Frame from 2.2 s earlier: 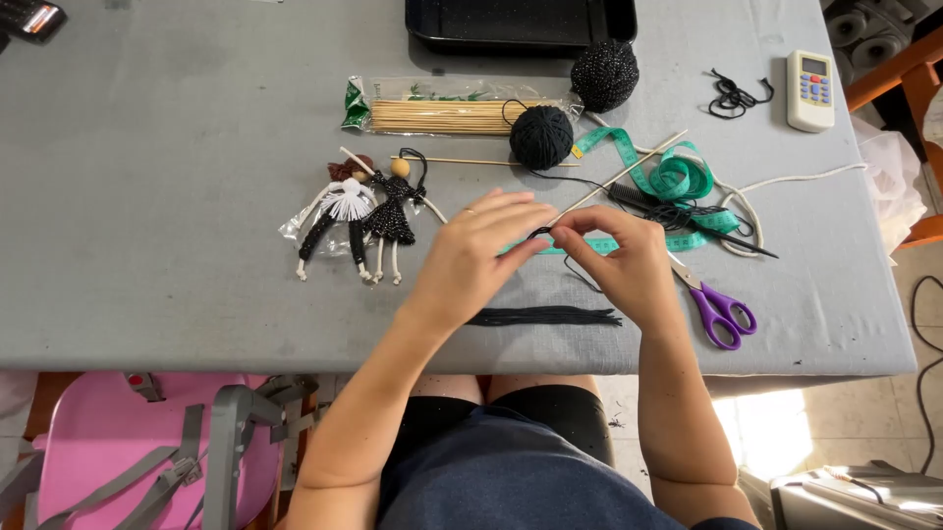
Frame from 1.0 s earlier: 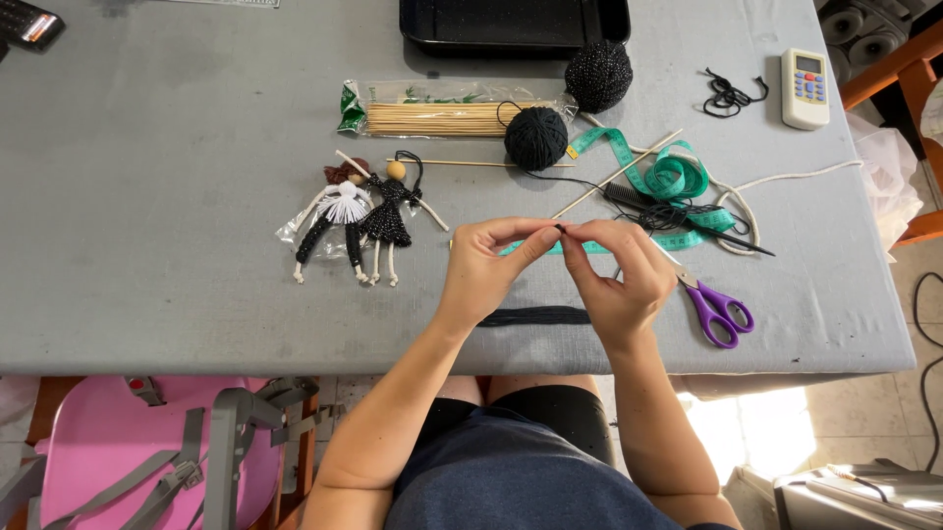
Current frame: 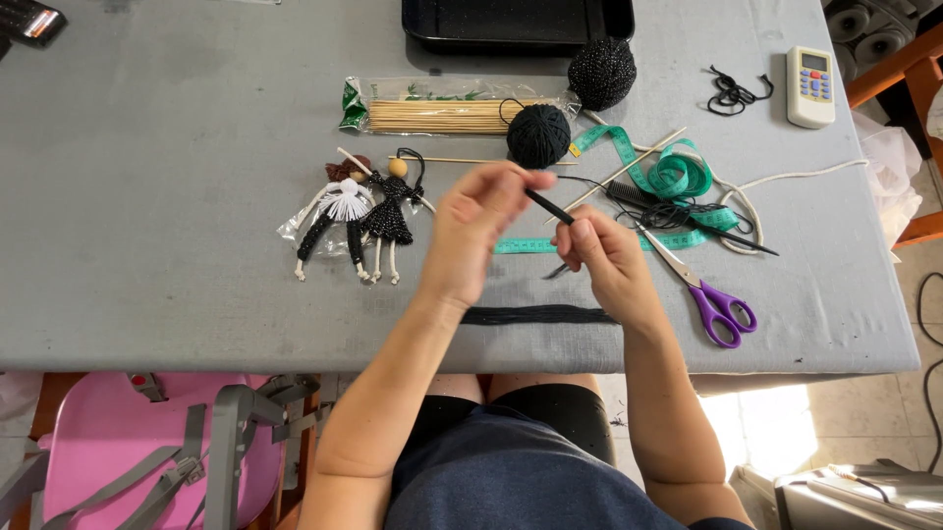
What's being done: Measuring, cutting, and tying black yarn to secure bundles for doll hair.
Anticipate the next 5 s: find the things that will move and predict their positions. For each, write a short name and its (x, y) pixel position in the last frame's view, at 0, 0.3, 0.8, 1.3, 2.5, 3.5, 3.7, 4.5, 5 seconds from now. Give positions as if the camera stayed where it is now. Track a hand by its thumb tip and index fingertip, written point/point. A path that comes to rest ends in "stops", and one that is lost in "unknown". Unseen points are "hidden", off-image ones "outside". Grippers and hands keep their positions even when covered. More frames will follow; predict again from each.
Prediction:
looped black yarn bundle: (551, 208) (473, 186) (514, 249) (542, 241) (553, 232) (520, 215) (498, 205) (498, 260) (479, 265)
left hand: (517, 176)/(529, 172) (353, 149)/(367, 144) (494, 244)/(497, 198) (546, 252)/(545, 245) (558, 235)/(559, 227) (477, 178)/(487, 178) (425, 169)/(436, 166) (476, 245)/(478, 210) (542, 249)/(547, 237)
right hand: (574, 222)/(556, 252) (586, 219)/(569, 243) (544, 238)/(536, 260) (544, 239)/(557, 261) (561, 231)/(561, 231) (555, 235)/(539, 266) (561, 235)/(548, 264) (527, 259)/(520, 271) (548, 247)/(539, 257)

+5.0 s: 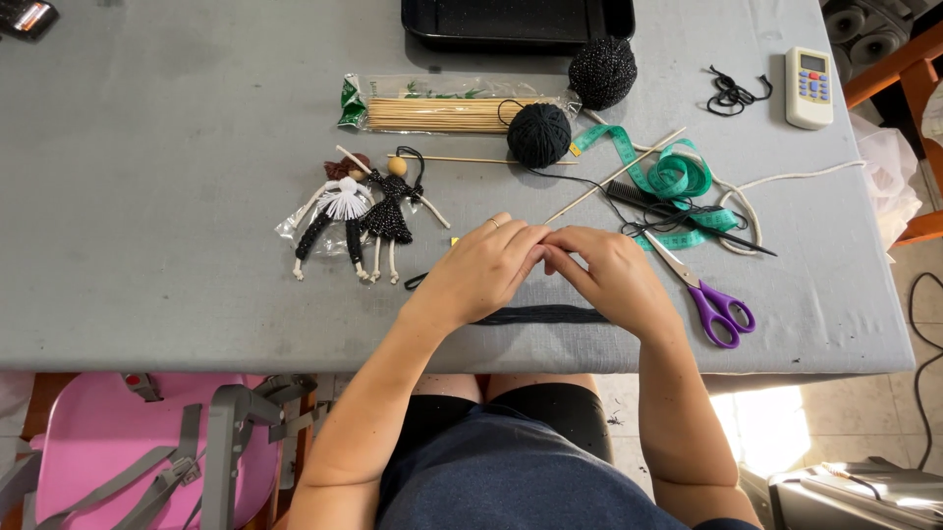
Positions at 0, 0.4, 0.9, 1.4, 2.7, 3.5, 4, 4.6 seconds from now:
looped black yarn bundle: (479, 265) (536, 249) (509, 254) (513, 252) (475, 229) (486, 269) (500, 265) (500, 262)
left hand: (542, 250)/(547, 237) (519, 238)/(537, 236) (534, 243)/(550, 238) (546, 233)/(562, 222) (356, 185)/(375, 189) (539, 256)/(560, 242) (535, 258)/(542, 260) (534, 249)/(544, 245)
right hand: (548, 248)/(539, 257) (546, 246)/(542, 261) (554, 239)/(561, 235) (546, 237)/(550, 240) (556, 245)/(544, 271) (542, 257)/(552, 275) (562, 259)/(551, 260) (560, 244)/(562, 244)

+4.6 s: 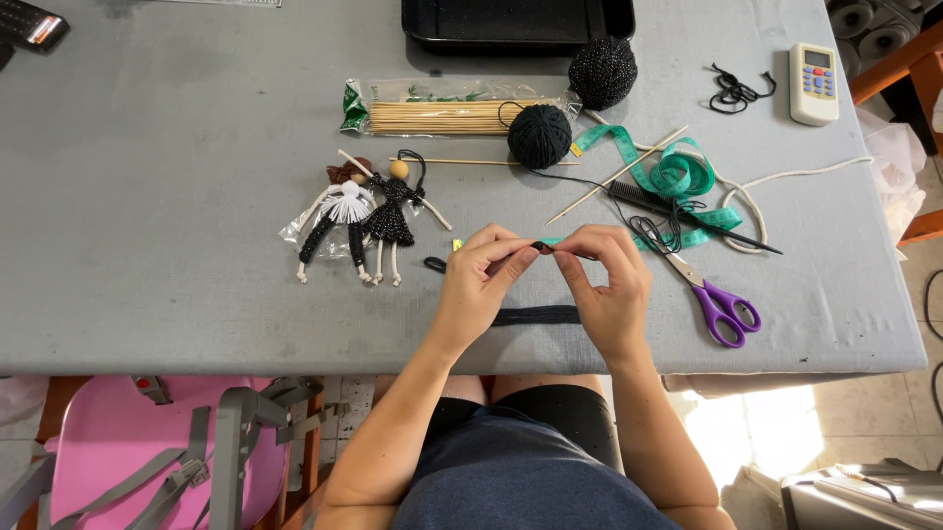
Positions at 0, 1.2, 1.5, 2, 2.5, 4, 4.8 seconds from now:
looped black yarn bundle: (501, 264) (549, 219) (497, 228) (479, 252) (506, 259) (512, 251) (558, 226)
left hand: (534, 251)/(544, 247) (546, 222)/(559, 219) (421, 186)/(444, 184) (416, 218)/(431, 217) (550, 251)/(555, 242) (539, 236)/(552, 228) (553, 229)/(567, 228)
right hand: (560, 245)/(562, 245) (551, 236)/(524, 249) (544, 251)/(529, 282) (553, 250)/(544, 275) (546, 247)/(551, 274) (545, 239)/(549, 245) (564, 239)/(528, 217)

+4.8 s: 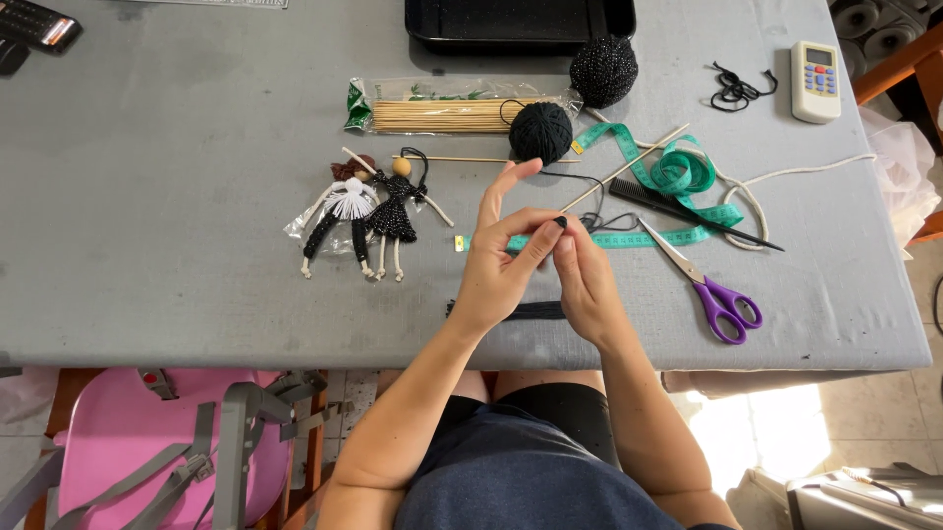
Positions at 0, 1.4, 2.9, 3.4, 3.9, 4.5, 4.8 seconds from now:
looped black yarn bundle: (560, 222) (440, 265) (493, 260) (495, 261) (508, 258) (544, 219) (502, 209)
left hand: (555, 225)/(569, 223) (546, 261)/(557, 221) (533, 248)/(542, 241) (535, 244)/(541, 240) (545, 243)/(550, 234) (550, 219)/(560, 212) (427, 168)/(444, 165)
right hand: (566, 235)/(530, 214) (537, 253)/(550, 276) (546, 243)/(551, 242) (552, 235)/(555, 237) (555, 239)/(554, 239) (553, 235)/(527, 254) (570, 240)/(558, 272)

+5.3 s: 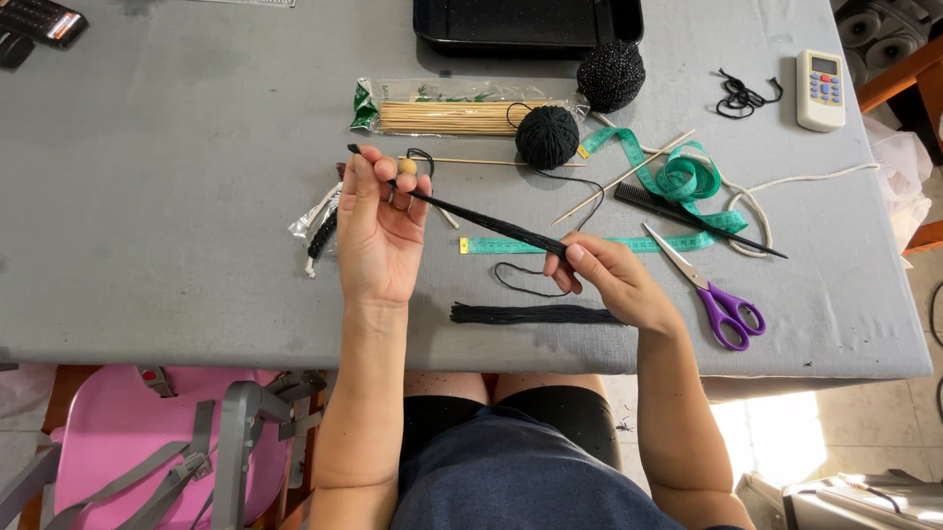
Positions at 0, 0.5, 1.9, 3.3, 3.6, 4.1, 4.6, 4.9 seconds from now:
looped black yarn bundle: (471, 216) (455, 230) (604, 180) (433, 279) (432, 279) (526, 259) (524, 269) (524, 273)
left hand: (359, 162)/(373, 156) (361, 166)/(376, 158) (597, 182)/(612, 178) (532, 283)/(548, 242) (517, 259)/(521, 263) (533, 258)/(538, 255) (541, 255)/(541, 244) (538, 252)/(537, 241)
right hand: (570, 248)/(551, 277) (552, 253)/(540, 272) (573, 240)/(526, 201) (533, 262)/(543, 279) (535, 259)/(544, 271) (545, 267)/(550, 242) (542, 254)/(552, 254) (545, 252)/(549, 253)

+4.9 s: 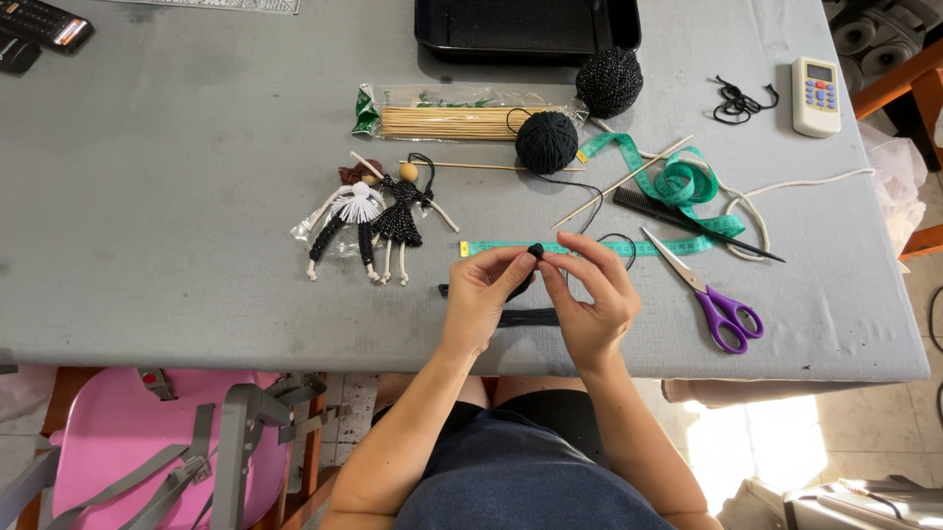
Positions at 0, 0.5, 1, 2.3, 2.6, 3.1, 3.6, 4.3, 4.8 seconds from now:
looped black yarn bundle: (523, 277) (544, 240) (518, 219) (557, 257) (551, 258) (519, 266) (541, 240) (528, 209) (490, 234)
left hand: (537, 256)/(536, 246) (545, 241)/(546, 233) (442, 191)/(454, 187) (553, 268)/(549, 261) (552, 256)/(556, 273) (546, 252)/(556, 260) (556, 244)/(567, 235) (466, 173)/(488, 180) (401, 199)/(420, 206)
right hand: (543, 256)/(548, 257) (544, 248)/(530, 224) (596, 238)/(580, 270) (565, 258)/(558, 279) (567, 266)/(564, 247) (560, 259)/(568, 260) (560, 260)/(554, 246) (584, 235)/(571, 265) (558, 241)/(556, 273)

